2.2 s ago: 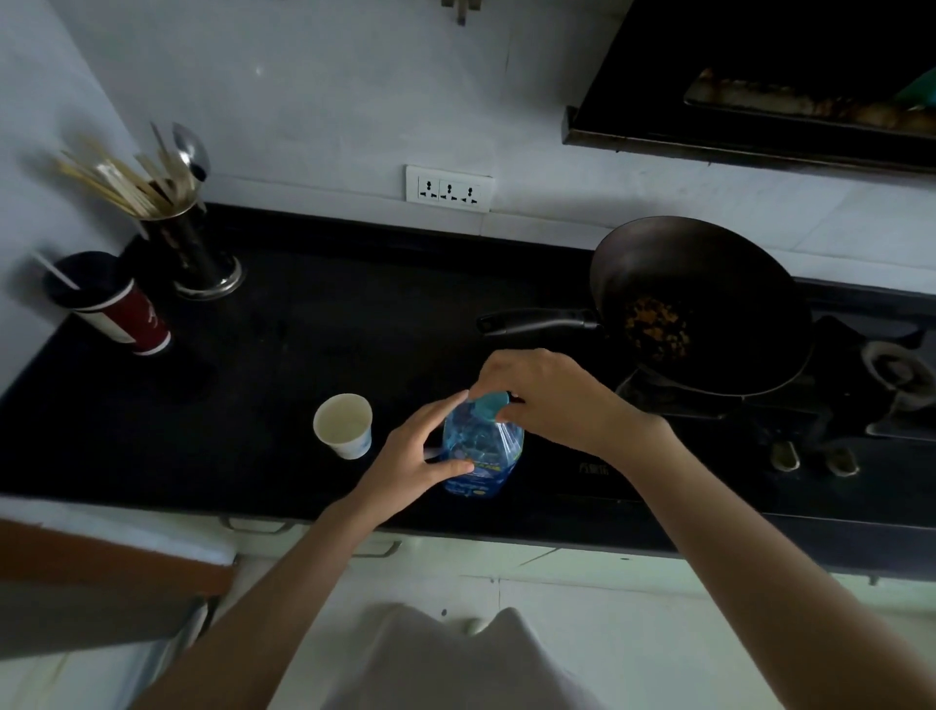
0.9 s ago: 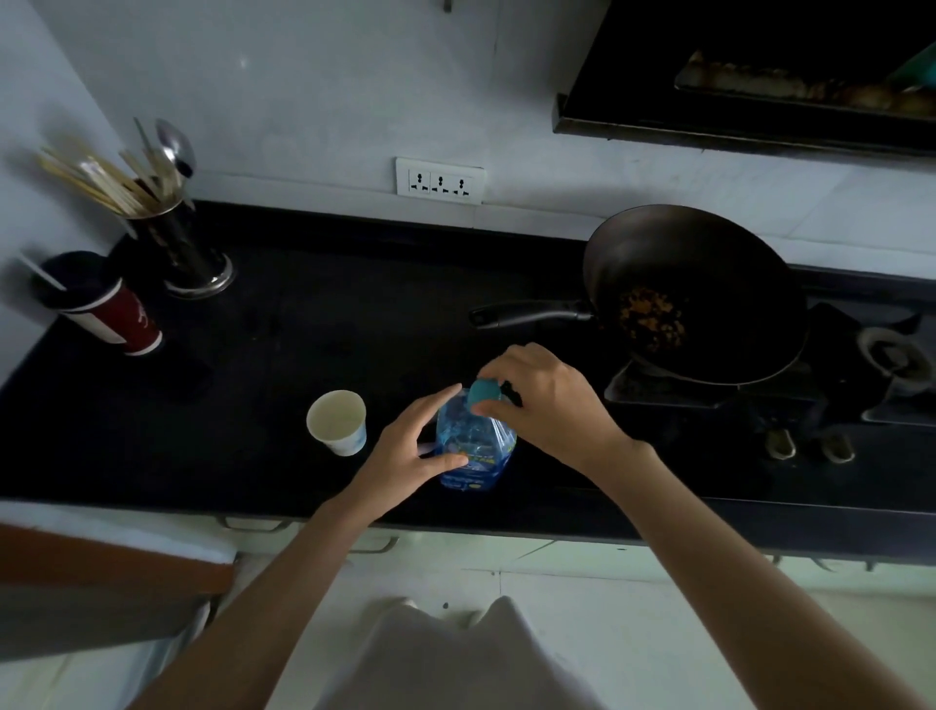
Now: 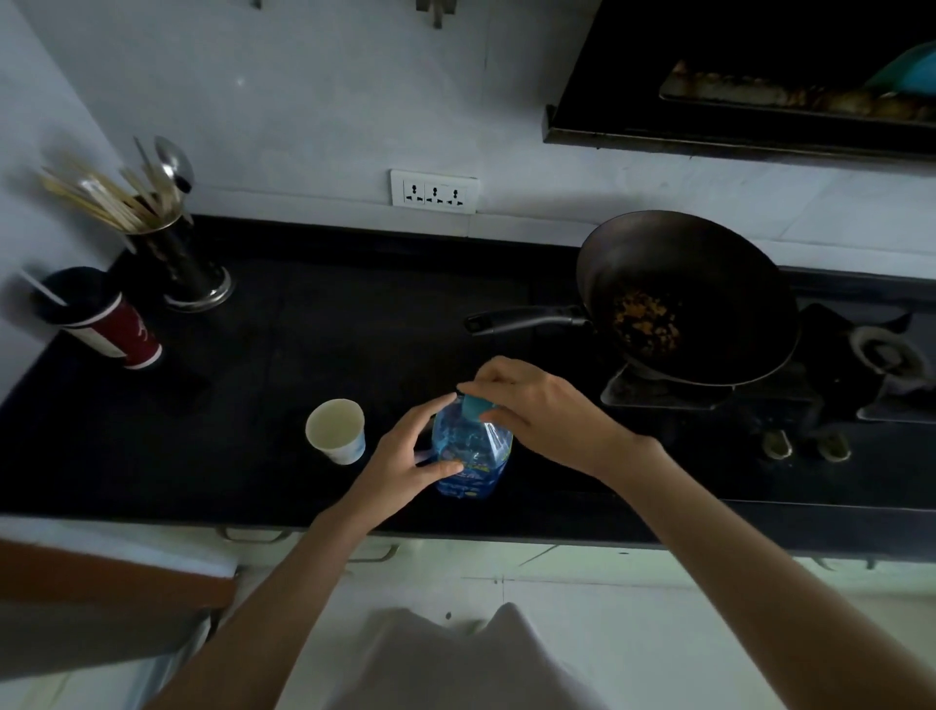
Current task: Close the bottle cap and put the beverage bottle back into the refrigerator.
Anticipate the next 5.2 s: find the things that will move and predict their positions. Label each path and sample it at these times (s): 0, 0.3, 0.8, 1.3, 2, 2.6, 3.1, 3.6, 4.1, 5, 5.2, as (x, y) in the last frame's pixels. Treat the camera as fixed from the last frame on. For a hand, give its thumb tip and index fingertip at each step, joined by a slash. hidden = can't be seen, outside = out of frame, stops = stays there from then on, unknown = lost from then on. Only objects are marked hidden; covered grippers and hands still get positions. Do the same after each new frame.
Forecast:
blue plastic beverage bottle: (472, 451) (471, 447) (472, 448) (472, 448) (473, 448) (471, 449) (469, 449) (474, 444) (492, 442) outside outside
teal bottle cap: (477, 405) (476, 400) (476, 402) (476, 403) (479, 402) (473, 402) (472, 398) (480, 399) (514, 395) outside outside
left hand: (462, 462)/(457, 395) (462, 460)/(457, 393) (462, 461)/(455, 394) (464, 461)/(455, 396) (465, 464)/(456, 397) (464, 463)/(455, 396) (465, 461)/(454, 394) (461, 465)/(446, 396) (472, 461)/(471, 395) outside outside
right hand: (484, 413)/(463, 382) (473, 412)/(477, 382) (479, 409)/(461, 385) (479, 417)/(454, 384) (483, 408)/(457, 382) (475, 422)/(466, 388) (470, 406)/(469, 384) (481, 478)/(514, 411) (500, 470)/(542, 413) outside outside

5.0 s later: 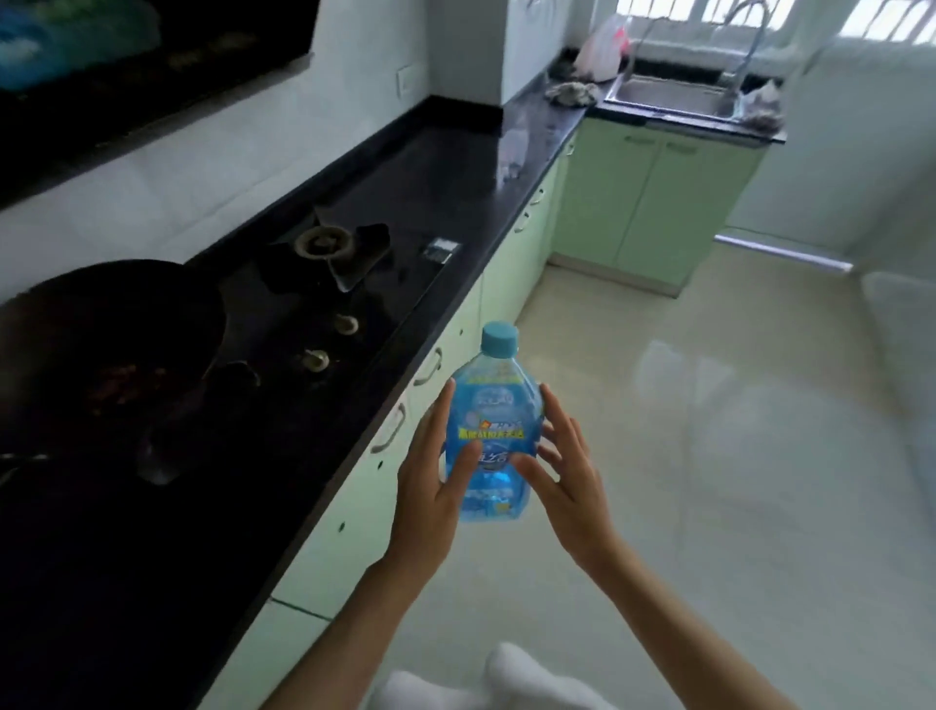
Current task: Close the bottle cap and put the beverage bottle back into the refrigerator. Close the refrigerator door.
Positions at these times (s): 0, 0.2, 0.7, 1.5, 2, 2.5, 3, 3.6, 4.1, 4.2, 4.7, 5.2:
blue plastic beverage bottle: (494, 429) (601, 436) (850, 483) outside hidden hidden hidden hidden hidden hidden hidden hidden
teal bottle cap: (500, 340) (641, 346) outside hidden hidden hidden hidden hidden hidden hidden hidden hidden
left hand: (484, 440)/(452, 376) (598, 440)/(573, 378) (849, 460)/(876, 405) outside unknown
right hand: (516, 448)/(541, 383) (622, 456)/(660, 403) (873, 502)/outside outside unknown

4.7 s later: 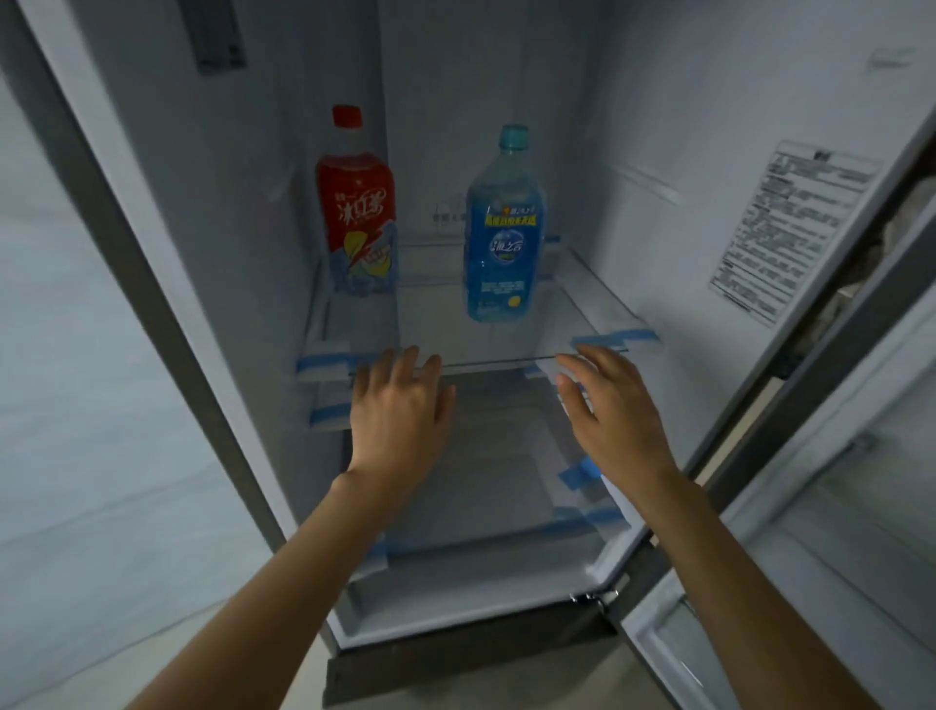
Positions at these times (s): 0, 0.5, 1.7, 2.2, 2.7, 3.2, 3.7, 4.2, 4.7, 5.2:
gray refrigerator door: (834, 542) (834, 542) (834, 542) (834, 542) (882, 525) outside outside outside (574, 588) (413, 478)
left hand: (438, 393)/(425, 369) (476, 644)/(461, 601) outside outside outside outside outside outside outside outside
right hand: (560, 376)/(561, 362) (646, 615)/(639, 574) outside unknown

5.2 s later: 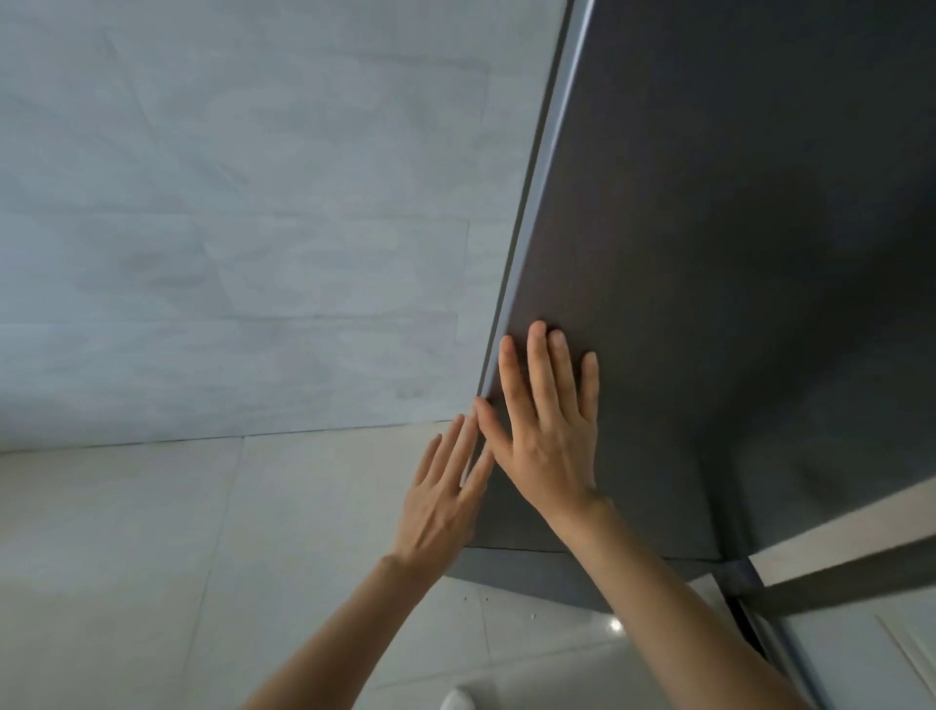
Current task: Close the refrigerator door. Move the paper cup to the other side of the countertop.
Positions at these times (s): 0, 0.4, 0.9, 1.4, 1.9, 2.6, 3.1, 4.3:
gray refrigerator door: (717, 263) (684, 226) (684, 226) (684, 226) (684, 226) (684, 226) hidden hidden
left hand: (469, 485)/(487, 425) (456, 424)/(493, 375) (466, 443)/(495, 395) (472, 572)/(497, 533) outside outside unknown
right hand: (480, 390)/(515, 332) (506, 342)/(521, 287) (520, 353)/(548, 305) (605, 709)/(631, 698) outside unknown

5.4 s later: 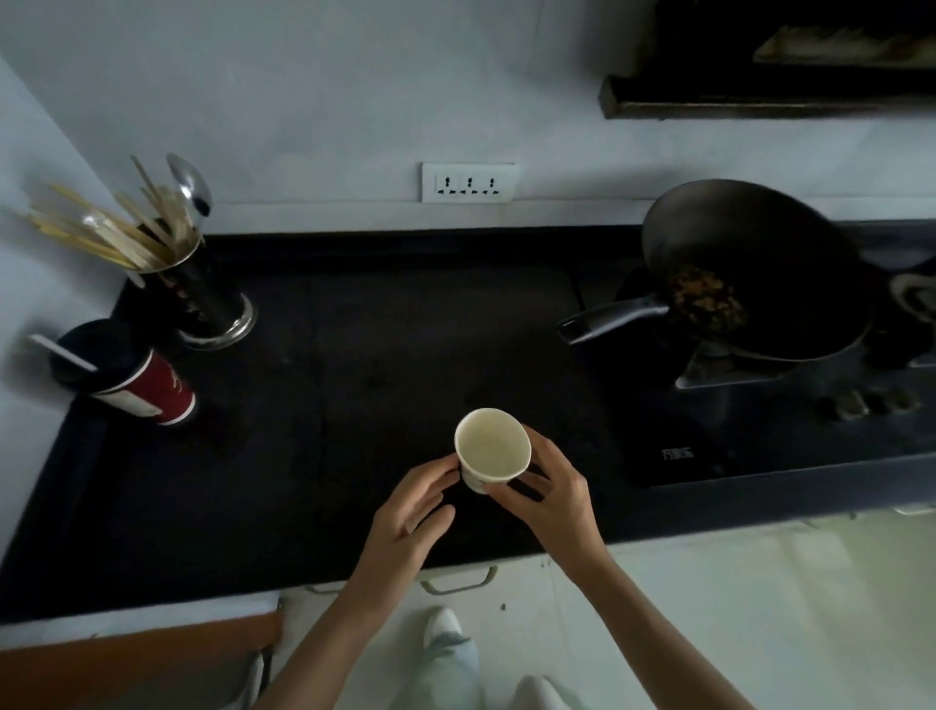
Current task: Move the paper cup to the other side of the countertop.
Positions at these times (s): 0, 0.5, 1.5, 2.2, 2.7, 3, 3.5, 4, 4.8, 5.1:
white paper cup: (491, 449) (708, 521) outside outside outside outside outside outside outside outside
left hand: (456, 508)/(464, 459) (676, 594)/(687, 533) outside outside outside outside outside outside outside outside
right hand: (486, 480)/(509, 425) (688, 565)/(729, 504) outside outside outside outside outside outside outside outside

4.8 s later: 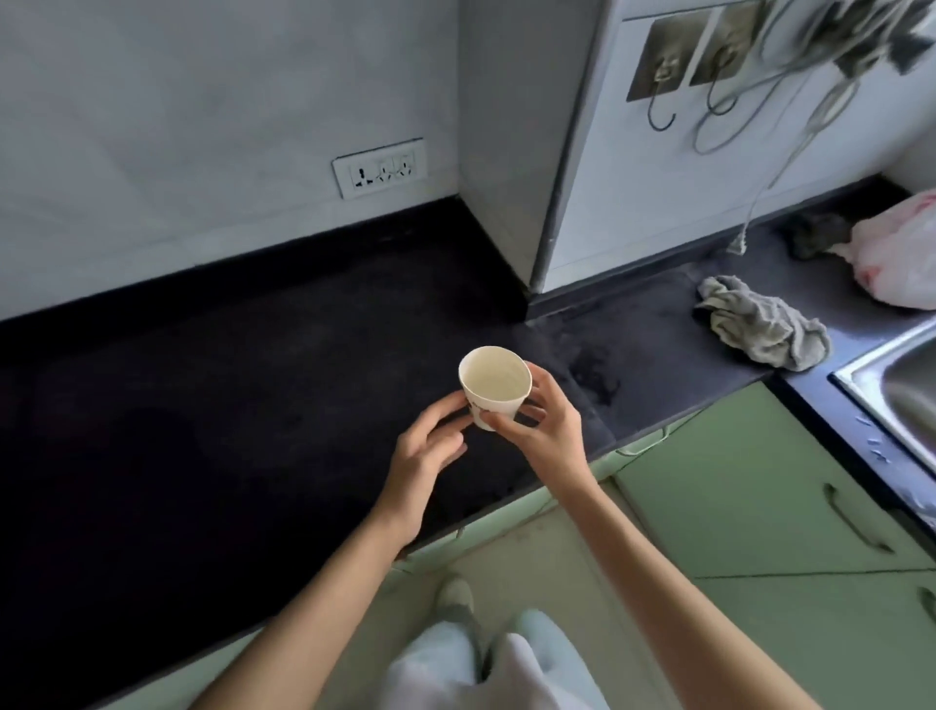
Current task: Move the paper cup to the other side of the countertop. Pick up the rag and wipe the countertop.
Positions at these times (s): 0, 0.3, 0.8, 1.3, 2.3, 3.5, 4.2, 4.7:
white paper cup: (494, 385) (485, 364) (504, 328) (507, 338) stops
left hand: (461, 436)/(475, 393) (459, 401)/(468, 367) (480, 361)/(487, 327) (485, 366)/(491, 335) (585, 384)/(575, 356) (716, 358)/(701, 326) (711, 336)/(695, 308) (708, 363)/(692, 330)
right hand: (481, 415)/(508, 364) (476, 387)/(495, 347) (499, 345)/(514, 313) (506, 360)/(516, 326) (680, 400)/(692, 387) (807, 354)/(818, 335) (749, 332)/(753, 294) (756, 341)/(752, 301)

